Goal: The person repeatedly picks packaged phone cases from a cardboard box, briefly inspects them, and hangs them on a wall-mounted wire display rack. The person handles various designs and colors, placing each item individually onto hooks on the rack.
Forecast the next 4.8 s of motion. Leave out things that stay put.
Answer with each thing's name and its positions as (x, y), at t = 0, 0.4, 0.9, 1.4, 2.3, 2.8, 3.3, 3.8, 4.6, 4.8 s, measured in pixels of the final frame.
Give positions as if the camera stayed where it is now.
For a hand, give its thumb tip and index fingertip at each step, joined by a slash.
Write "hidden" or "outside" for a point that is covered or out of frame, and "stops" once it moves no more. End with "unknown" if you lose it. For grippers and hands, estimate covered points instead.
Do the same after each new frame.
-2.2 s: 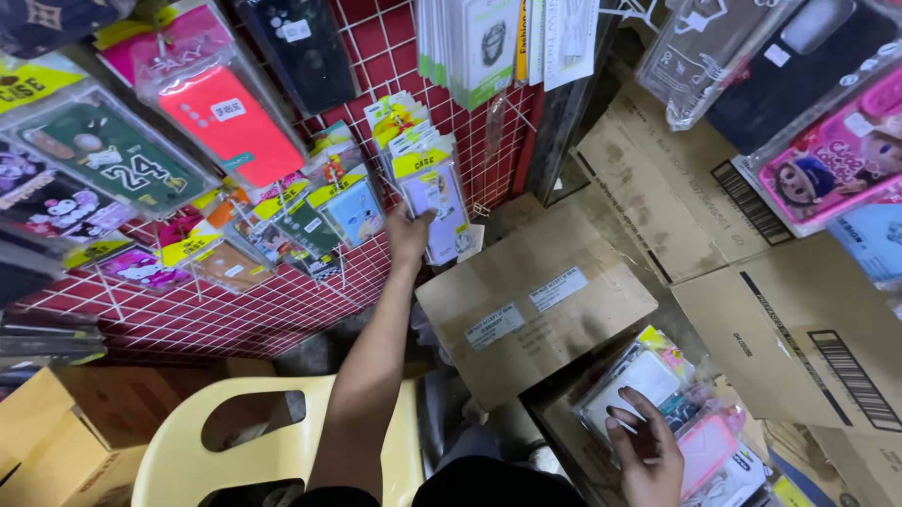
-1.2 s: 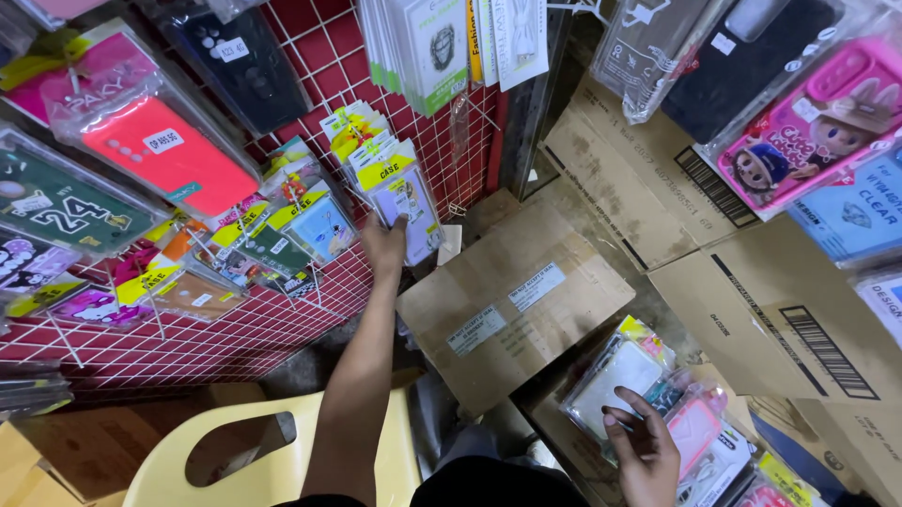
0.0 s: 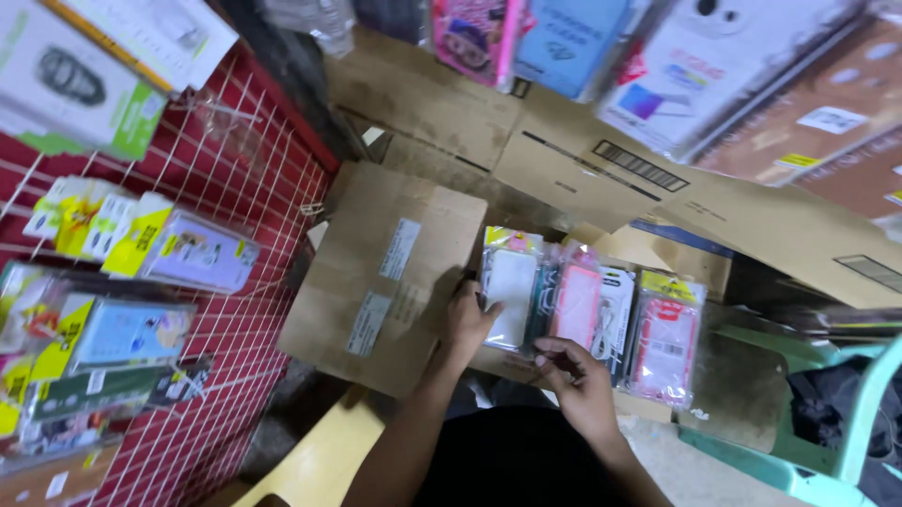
white phone case with green sticker print: (509, 293) (495, 295) (500, 304) (479, 303) (463, 283) (405, 303) (369, 344) (343, 368) (156, 423) (164, 409)
left hand: (501, 306)/(482, 296) (479, 308)/(474, 303) (492, 351)/(471, 307) (475, 360)/(443, 307) (480, 349)/(466, 325) (439, 351)/(428, 347) (398, 388)/(389, 364) (380, 402)/(360, 376) (204, 426)/(187, 422) (211, 415)/(196, 409)
right hand: (541, 361)/(540, 344) (545, 355)/(546, 332) (512, 341)/(510, 322) (498, 370)/(496, 328) (487, 374)/(483, 320) (470, 363)/(458, 320) (456, 368)/(442, 349) (434, 376)/(418, 348) (440, 357)/(425, 341) (447, 351)/(432, 337)

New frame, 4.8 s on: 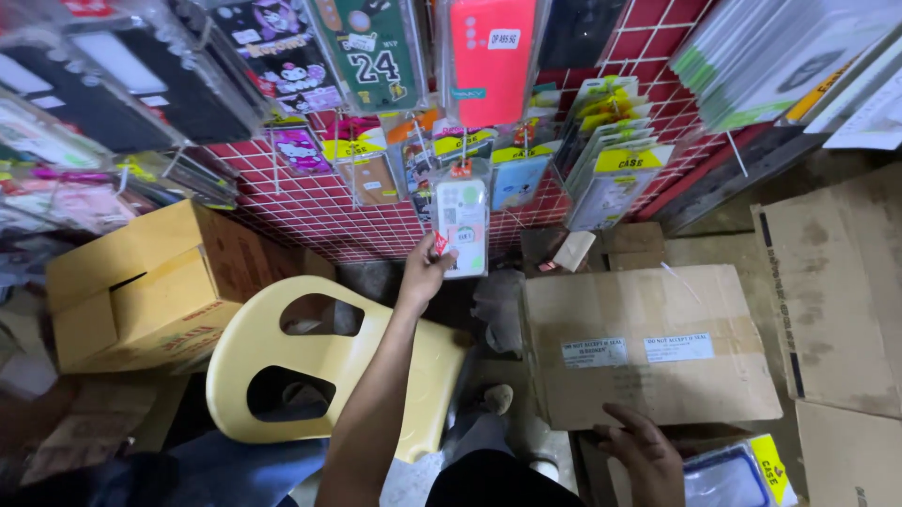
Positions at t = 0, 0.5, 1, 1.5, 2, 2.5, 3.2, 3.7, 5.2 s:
white phone case with green sticker print: (462, 224) (460, 196) (454, 186) (456, 169) stops
blue phone case with yellow header: (726, 479) (726, 479) (726, 479) (726, 479) (727, 481) (710, 466) (674, 395) (659, 374) (549, 305)
left hand: (457, 253)/(455, 238) (454, 219)/(451, 205) (450, 214)/(447, 203) (503, 303)/(502, 297) (694, 492)/(692, 444) (670, 461)/(666, 441) (625, 408)/(621, 390) (609, 431)/(611, 378) (538, 349)/(539, 326)
right hand: (617, 434)/(614, 408) (627, 445)/(624, 422) (639, 458)/(637, 436) (651, 488)/(650, 471) outside outside (643, 474)/(671, 431) (624, 440)/(642, 417) (604, 407)/(622, 374)

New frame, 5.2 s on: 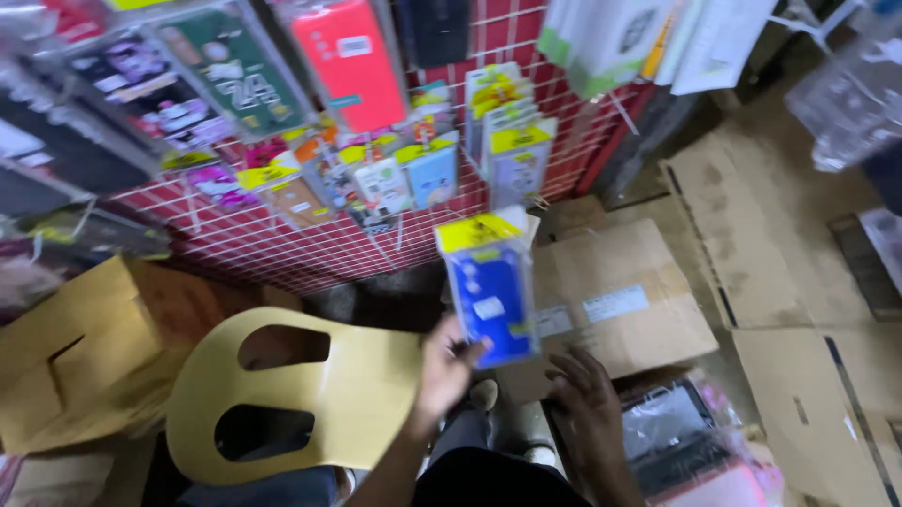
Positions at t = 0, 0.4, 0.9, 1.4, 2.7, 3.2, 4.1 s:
blue phone case with yellow header: (489, 299) (385, 230) (386, 208) (383, 189) stops
black monogram phone case: (664, 421) (664, 421) (664, 421) (664, 421) (662, 408) (532, 292) (538, 290)
red phone case with white lettering: hidden hidden hidden hidden (680, 420) (547, 298) (551, 299)
left hand: (488, 343)/(485, 321) (390, 265)/(384, 249) (388, 240)/(380, 225) (384, 265)/(370, 256) (643, 419)/(636, 386) (528, 299)/(524, 276) (707, 486)/(672, 426)
right hand: (560, 383)/(571, 349) (579, 388)/(583, 358) (591, 397)/(592, 375) (609, 411)/(609, 392) outside/(695, 499) (659, 505)/(677, 488) outside

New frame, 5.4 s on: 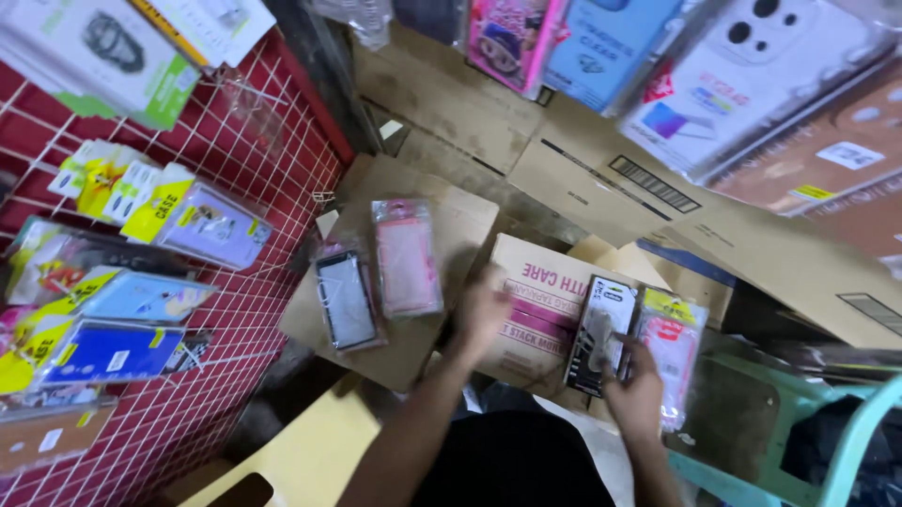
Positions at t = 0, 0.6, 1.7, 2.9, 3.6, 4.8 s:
black monogram phone case: (345, 299) (345, 299) (345, 299) (345, 299) (344, 287) (275, 304)
black and white cable box: (600, 335) (607, 341) (500, 292) stops
pink phone case with yellow header: (667, 358) (660, 361) (643, 354) (503, 342) stops
left hand: (508, 289)/(499, 273) (615, 347)/(584, 334) (631, 365)/(607, 342) (366, 345)/(360, 329) (376, 313)/(329, 294) (341, 334)/(260, 314)
right hand: (605, 362)/(620, 339) (655, 365)/(680, 351) (641, 361)/(661, 358) (549, 316)/(584, 288) (463, 341)/(465, 315) (377, 305)/(352, 302)

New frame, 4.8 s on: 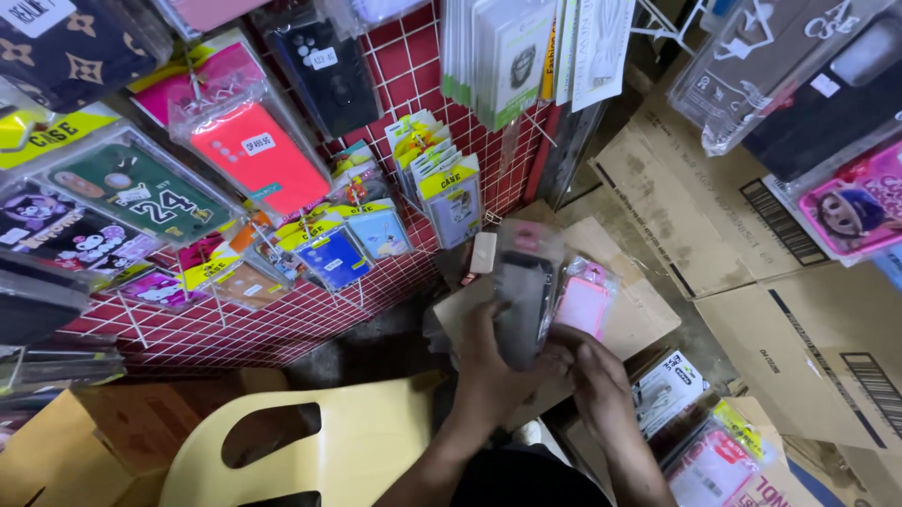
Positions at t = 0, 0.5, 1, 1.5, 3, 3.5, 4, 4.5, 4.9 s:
black monogram phone case: (523, 300) (536, 337) (385, 277) (382, 247) (378, 228) stops
red phone case with white lettering: (511, 324) (511, 324) (511, 324) (511, 324) (546, 349) (558, 328) (550, 354) (532, 344) (546, 349)
left hand: (549, 354)/(497, 298) (511, 356)/(518, 306) (379, 278)/(368, 265) (375, 250)/(372, 250) (533, 369)/(533, 366) (557, 363)/(537, 309) (549, 360)/(544, 329) (521, 336)/(525, 306) (517, 337)/(534, 330)
right hand: (582, 346)/(553, 328) (559, 372)/(560, 350) (551, 380)/(557, 339) (563, 384)/(565, 353) (564, 382)/(557, 369) (553, 388)/(576, 350) (570, 382)/(567, 369) (567, 397)/(555, 369) (569, 380)/(605, 332)

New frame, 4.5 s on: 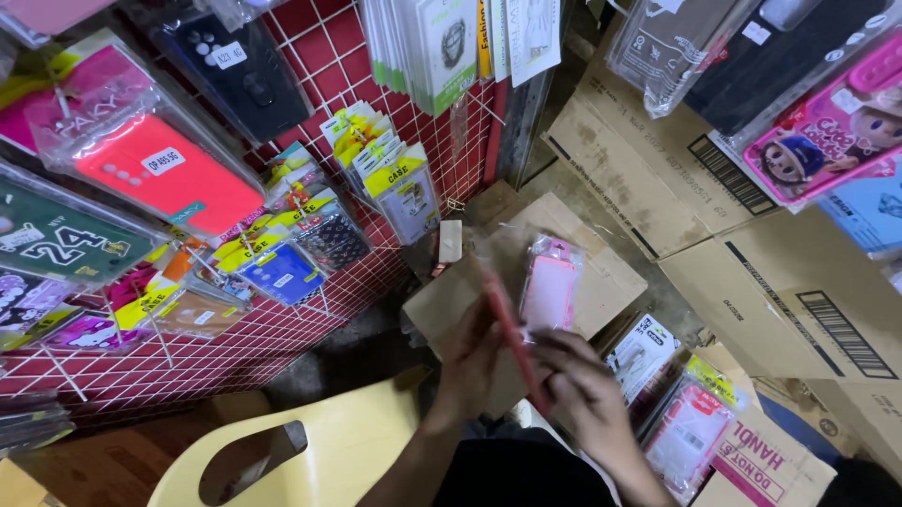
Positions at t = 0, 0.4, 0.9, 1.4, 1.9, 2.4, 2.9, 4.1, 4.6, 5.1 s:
red phone case with white lettering: (510, 331) (525, 333) (526, 303) (541, 313) (568, 45) (539, 45) (543, 20) stops
pink Adidas phone case: (550, 290) (550, 290) (550, 290) (550, 290) (550, 290) (550, 290) (550, 290) (560, 315) (541, 304) (517, 322)
left hand: (498, 324)/(498, 293) (495, 325)/(511, 315) (528, 343)/(521, 306) (524, 324)/(520, 300) (543, 55)/(534, 55) (518, 57)/(506, 69) (522, 185)/(512, 160) (532, 343)/(522, 325) (526, 335)/(524, 333) (503, 339)/(499, 312)
right hand: (551, 379)/(535, 353) (551, 362)/(580, 308) (523, 386)/(538, 335) (564, 350)/(570, 325) (594, 359)/(603, 335) (615, 361)/(618, 349) (594, 362)/(595, 341) (575, 348)/(569, 335) (556, 366)/(559, 340) (547, 363)/(540, 350)

